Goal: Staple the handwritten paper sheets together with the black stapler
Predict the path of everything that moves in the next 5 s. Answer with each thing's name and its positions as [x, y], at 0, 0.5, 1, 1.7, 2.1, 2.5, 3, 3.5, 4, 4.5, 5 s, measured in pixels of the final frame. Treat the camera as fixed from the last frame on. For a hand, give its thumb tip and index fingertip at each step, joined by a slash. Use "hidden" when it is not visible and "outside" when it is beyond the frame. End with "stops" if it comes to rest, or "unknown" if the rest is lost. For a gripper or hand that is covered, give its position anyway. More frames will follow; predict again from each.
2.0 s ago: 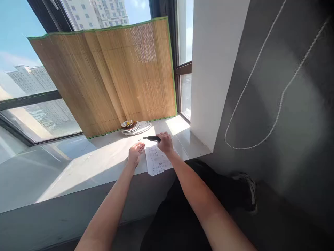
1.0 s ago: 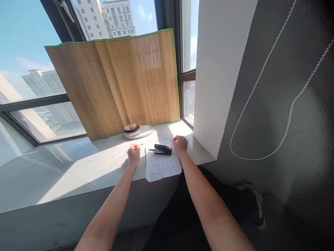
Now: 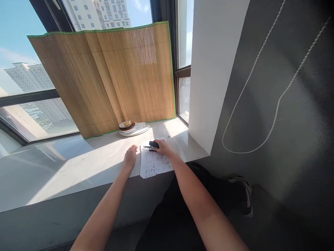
black stapler: [154, 146] [152, 149] [151, 150] [151, 149] [153, 148] [148, 154] [166, 139] [171, 138] [166, 138] stops
left hand: [136, 148]/[138, 150] [141, 150]/[144, 148] [145, 153]/[147, 153] [145, 153]/[145, 153] [145, 152]/[143, 147] [147, 157]/[143, 150] [147, 154]/[147, 152] [160, 150]/[165, 146] [163, 153]/[166, 145] stops
right hand: [153, 150]/[152, 144] [154, 151]/[150, 147] [153, 152]/[148, 149] [154, 150]/[149, 148] [153, 149]/[149, 146] [148, 156]/[143, 153] [169, 140]/[164, 135] [169, 140]/[165, 135] [163, 137]/[160, 137] stops

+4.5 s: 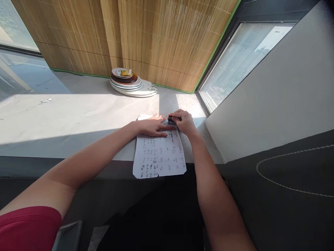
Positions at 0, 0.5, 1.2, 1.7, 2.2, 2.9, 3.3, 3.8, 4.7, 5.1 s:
black stapler: [174, 119] [173, 119] [174, 119] [174, 121] [186, 111] [174, 126] [176, 131] [176, 131] [162, 120] [163, 121]
handwritten paper sheets: [159, 150] [159, 150] [159, 150] [159, 150] [159, 150] [159, 150] [175, 149] [132, 145] [165, 140] [165, 140]
left hand: [164, 135]/[172, 125] [164, 136]/[172, 126] [163, 136]/[173, 127] [164, 137]/[173, 130] [164, 125]/[168, 124] [150, 109]/[154, 111] [144, 102]/[147, 103] [119, 85]/[116, 86] [151, 106]/[152, 106] [150, 106]/[151, 106]
right hand: [170, 116]/[167, 115] [170, 116]/[167, 115] [171, 117]/[167, 116] [171, 122]/[167, 115] [187, 113]/[187, 105] [171, 130]/[172, 124] [177, 119]/[176, 116] [132, 111]/[132, 102] [161, 127]/[163, 122] [172, 120]/[166, 116]

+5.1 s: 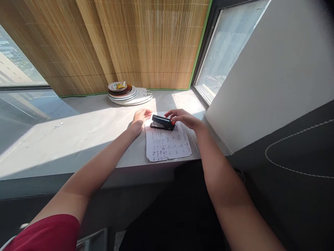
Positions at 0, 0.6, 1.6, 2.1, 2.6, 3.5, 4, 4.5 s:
black stapler: [163, 123] [162, 123] [154, 109] [164, 118] [165, 121] [160, 122] [164, 121] [166, 120]
left hand: [147, 111]/[148, 111] [137, 107]/[147, 108] [136, 107]/[141, 107] [138, 114]/[138, 111] [129, 107]/[128, 106] outside unknown
right hand: [169, 121]/[164, 117] [168, 121]/[164, 115] [158, 115]/[152, 111] [168, 122]/[162, 118] [169, 125]/[164, 121] [158, 131]/[158, 117] [157, 128]/[161, 113] [159, 128]/[162, 117]

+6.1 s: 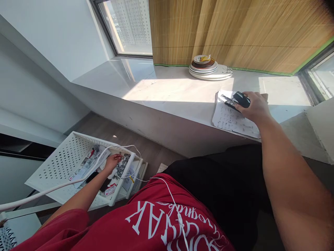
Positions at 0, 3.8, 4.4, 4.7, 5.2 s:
black stapler: [239, 101] [232, 99] stops
small strip of staples: hidden [157, 159] [186, 104] [196, 87] [196, 87]
left hand: [124, 156]/[122, 157] [160, 154]/[157, 157] [195, 87]/[194, 88] [193, 81]/[192, 84] [221, 92]/[224, 89]

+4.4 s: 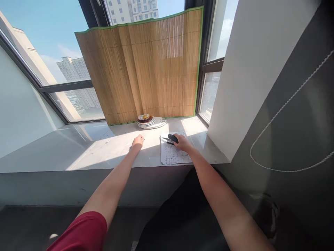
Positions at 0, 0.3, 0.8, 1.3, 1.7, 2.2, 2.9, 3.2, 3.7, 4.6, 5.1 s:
small strip of staples: [139, 155] [144, 137] stops
left hand: [145, 138]/[144, 139] [141, 134]/[142, 136] [162, 138]/[163, 135] [167, 139]/[167, 137] [166, 140]/[166, 139] [165, 139]/[165, 139] [162, 135]/[161, 134] [165, 138]/[165, 139] [164, 139]/[165, 139] [158, 149]/[160, 143] [156, 147]/[159, 141]

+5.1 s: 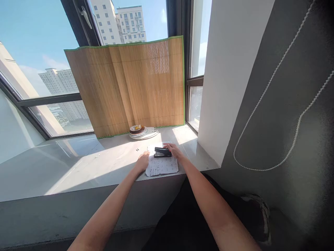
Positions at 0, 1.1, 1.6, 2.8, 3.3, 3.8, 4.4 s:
left hand: [149, 158]/[152, 152] [147, 157]/[149, 151] [140, 151]/[144, 148] [154, 158]/[155, 151] [146, 149]/[147, 150] [138, 151]/[139, 150] [142, 157]/[141, 158]
right hand: [166, 146]/[161, 147] [164, 155]/[163, 151] [156, 155]/[152, 155] [151, 162]/[148, 159] [171, 142]/[169, 143] [184, 147]/[180, 147] [181, 145]/[178, 145]

